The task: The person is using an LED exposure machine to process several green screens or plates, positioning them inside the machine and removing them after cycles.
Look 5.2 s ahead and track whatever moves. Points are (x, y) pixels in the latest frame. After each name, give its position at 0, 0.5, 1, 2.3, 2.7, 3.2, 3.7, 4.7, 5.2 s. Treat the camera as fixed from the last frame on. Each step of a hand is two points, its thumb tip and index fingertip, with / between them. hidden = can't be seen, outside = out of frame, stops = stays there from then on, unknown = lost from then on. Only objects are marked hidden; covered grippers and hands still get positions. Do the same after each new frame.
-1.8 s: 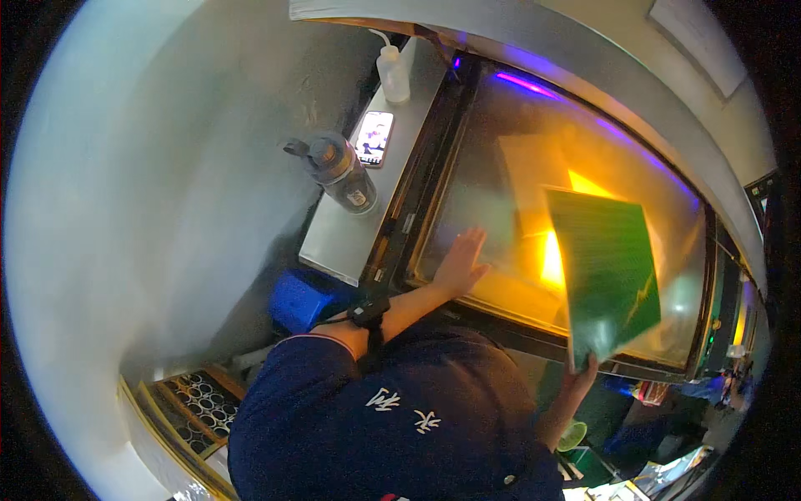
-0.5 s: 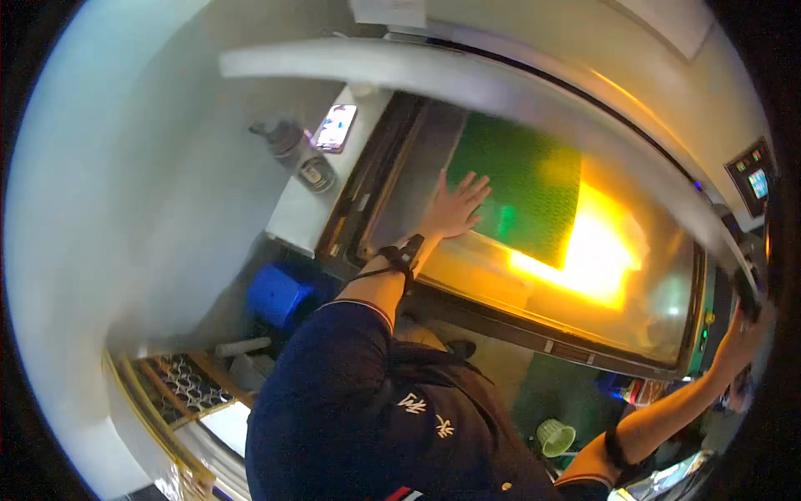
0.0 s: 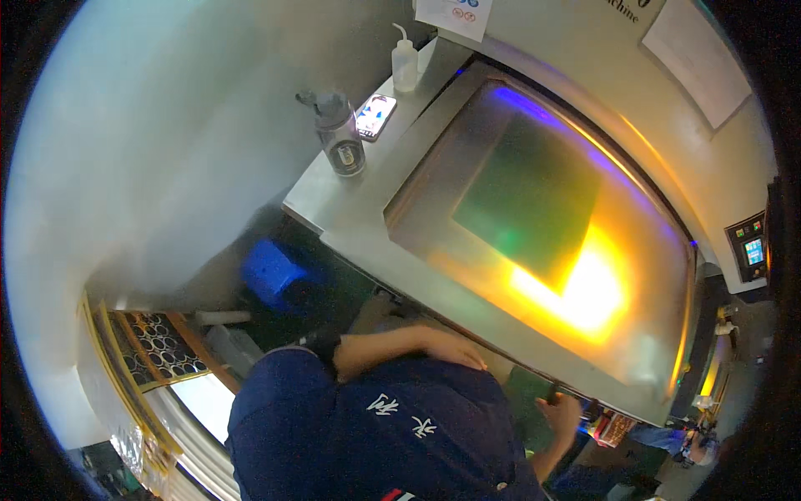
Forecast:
yellow squeegee: hidden hidden hidden hidden hidden (477, 393) (554, 452) (532, 180) (541, 133)
left hand: (479, 366)/(489, 363) (472, 236)/(476, 211) (472, 238)/(475, 214) (466, 284)/(461, 223) (467, 285)/(461, 222) (490, 293)/(487, 231) (480, 281)/(473, 223) (485, 151)/(506, 149) (497, 107)/(514, 103)
right hand: (539, 404)/(555, 405) (516, 397)/(534, 394) (512, 397)/(524, 395) (479, 352)/(489, 339) (467, 337)/(473, 328) (478, 423)/(478, 421) (507, 475)/(512, 471) (571, 216)/(563, 191) (579, 164)/(570, 139)

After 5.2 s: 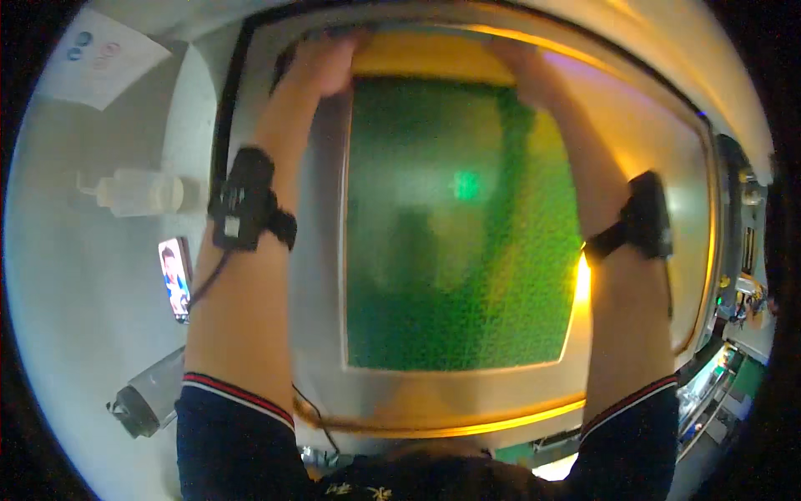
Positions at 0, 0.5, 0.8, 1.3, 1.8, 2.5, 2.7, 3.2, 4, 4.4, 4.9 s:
yellow squeegee: (425, 56) (444, 337) (448, 370) (515, 264) (523, 57) (527, 209) (491, 380) (545, 346) (501, 364) (431, 175) (550, 232)
left hand: (325, 64)/(349, 36) (367, 352)/(396, 327) (374, 412)/(396, 378) (427, 299)/(464, 253) (443, 54)/(474, 31) (445, 244)/(468, 202) (434, 428)/(462, 395) (514, 424)/(536, 388) (448, 423)/(472, 390) (356, 249)/(365, 201) (468, 264)/(481, 225)
right hand: (522, 73)/(485, 35) (525, 323)/(512, 306) (515, 405)/(513, 385) (588, 286)/(576, 266) (602, 85)/(578, 56) (596, 245)/(584, 223) (554, 406)/(551, 392) (699, 304)/(711, 302) (611, 362)/(625, 338) (615, 365)/(622, 348) (625, 356)/(643, 334)

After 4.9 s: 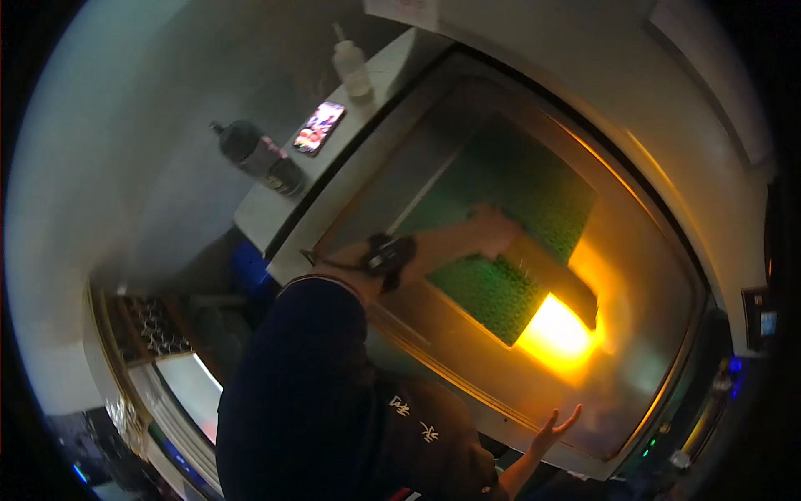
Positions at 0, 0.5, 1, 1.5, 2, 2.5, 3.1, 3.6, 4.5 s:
dark green circuit board: hidden hidden hidden (496, 186) (496, 186) (496, 186) (496, 186) (496, 233) (450, 286)
yellow squeegee: (544, 269) (492, 341) (486, 338) (481, 340) (477, 345) hidden hidden hidden hidden
upper exposure frame with hinged lid: (532, 257) (557, 227) (586, 224) (586, 224) hidden hidden hidden hidden hidden
lower exposure frame with hinged lid: hidden hidden hidden (553, 225) (535, 235) (485, 263) (501, 196) (524, 163) (553, 182)
left hand: (488, 250)/(507, 235) (438, 347)/(474, 319) (385, 390)/(387, 356) (346, 349)/(344, 322) (309, 325)/(317, 302) (348, 343)/(365, 296) (262, 256)/(338, 162) (277, 171)/(347, 105) (372, 309)/(393, 269)
right hand: (555, 410)/(577, 403) (530, 388)/(536, 367) (521, 370)/(521, 356) (518, 335)/(535, 319) (497, 368)/(512, 370) (527, 441)/(536, 451) (650, 493)/(660, 474) (499, 313)/(526, 296) (490, 363)/(483, 367)

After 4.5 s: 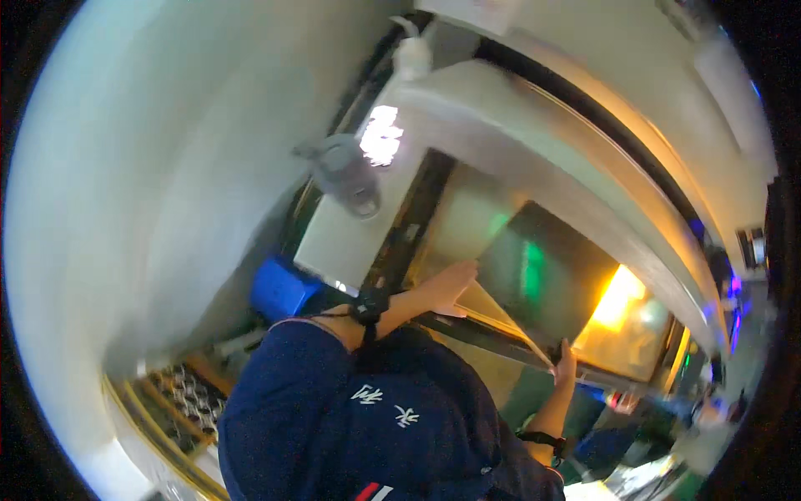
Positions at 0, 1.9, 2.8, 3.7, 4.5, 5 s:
green circuit board: hidden (578, 482) hidden (554, 215) stops
lower exposure frame with hinged lid: (588, 182) (588, 182) (588, 182) (566, 244) stops
right hand: (566, 336)/(557, 340) (563, 480)/(569, 466) (670, 377)/(694, 379) (538, 397)/(548, 395) (540, 271)/(559, 263) (539, 267)/(556, 257)

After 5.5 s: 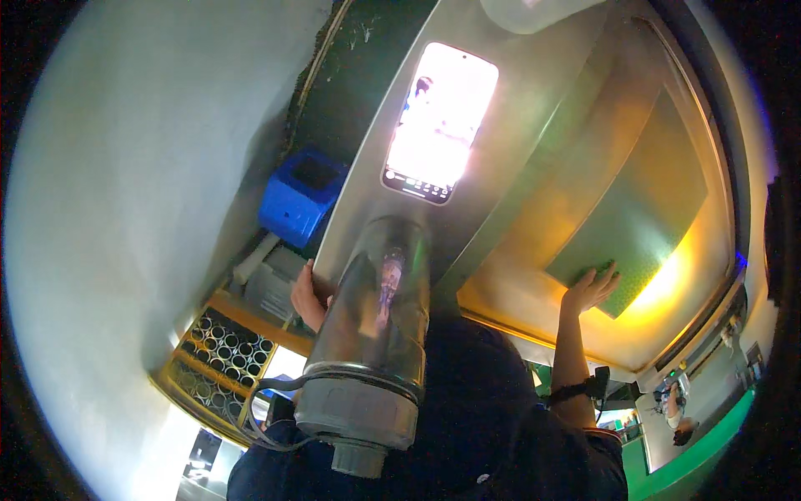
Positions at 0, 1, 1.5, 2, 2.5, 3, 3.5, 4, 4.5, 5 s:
yellow squeegee: hidden hidden hidden hidden (533, 370) (549, 318) (658, 167) (664, 125) (544, 324) (584, 314)
left hand: (335, 290)/(305, 266) (480, 341)/(491, 324) (537, 334)/(555, 316) (537, 326)/(555, 308) (514, 379)/(539, 361) (507, 306)/(536, 290) (623, 124)/(644, 119) (633, 89)/(659, 90) (494, 316)/(532, 300) (552, 301)/(586, 285)
right hand: (592, 268)/(614, 263) (579, 361)/(589, 361) (563, 320)/(570, 315) (560, 313)/(563, 308) (552, 391)/(551, 382) (573, 336)/(578, 324) (674, 213)/(679, 184) (683, 177)/(691, 151) (565, 339)/(570, 323) (605, 328)/(615, 317)

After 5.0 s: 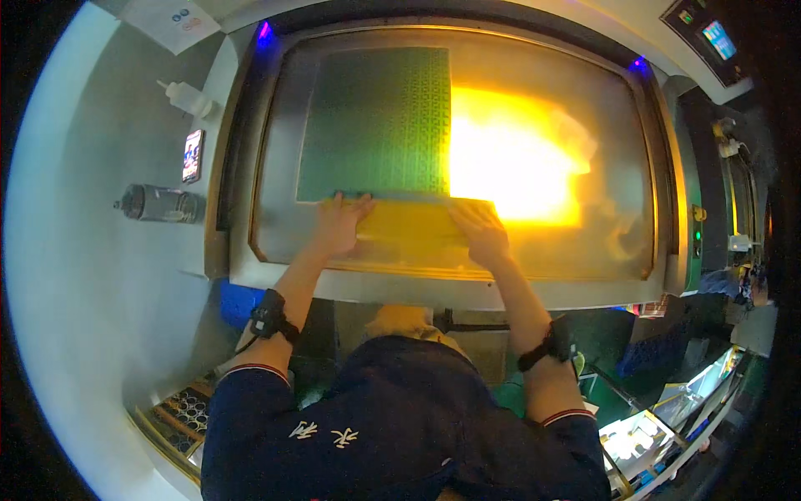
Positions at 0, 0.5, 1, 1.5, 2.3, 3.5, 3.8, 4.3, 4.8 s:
yellow squeegee: (411, 228) (432, 56) (432, 95) (449, 259) (492, 229) (481, 175) (464, 232) (445, 240) (442, 234)
lower exposure frame with hinged lid: (451, 150) (451, 150) (451, 150) (451, 150) (451, 150) (451, 150) (440, 125) (478, 102) (478, 102)
left hand: (360, 234)/(375, 199) (384, 64)/(401, 49) (378, 95)/(395, 77) (376, 276)/(399, 246) (443, 264)/(451, 229) (427, 184)/(436, 169) (417, 251)/(431, 223) (387, 317)/(376, 290) (347, 367)/(346, 365)
right hand: (473, 233)/(456, 208) (488, 70)/(466, 51) (485, 108)/(466, 88) (537, 253)/(534, 226) (654, 208)/(664, 203) (514, 262)/(540, 228) (527, 256)/(516, 233) (511, 245)/(496, 232) (474, 215)/(475, 187)

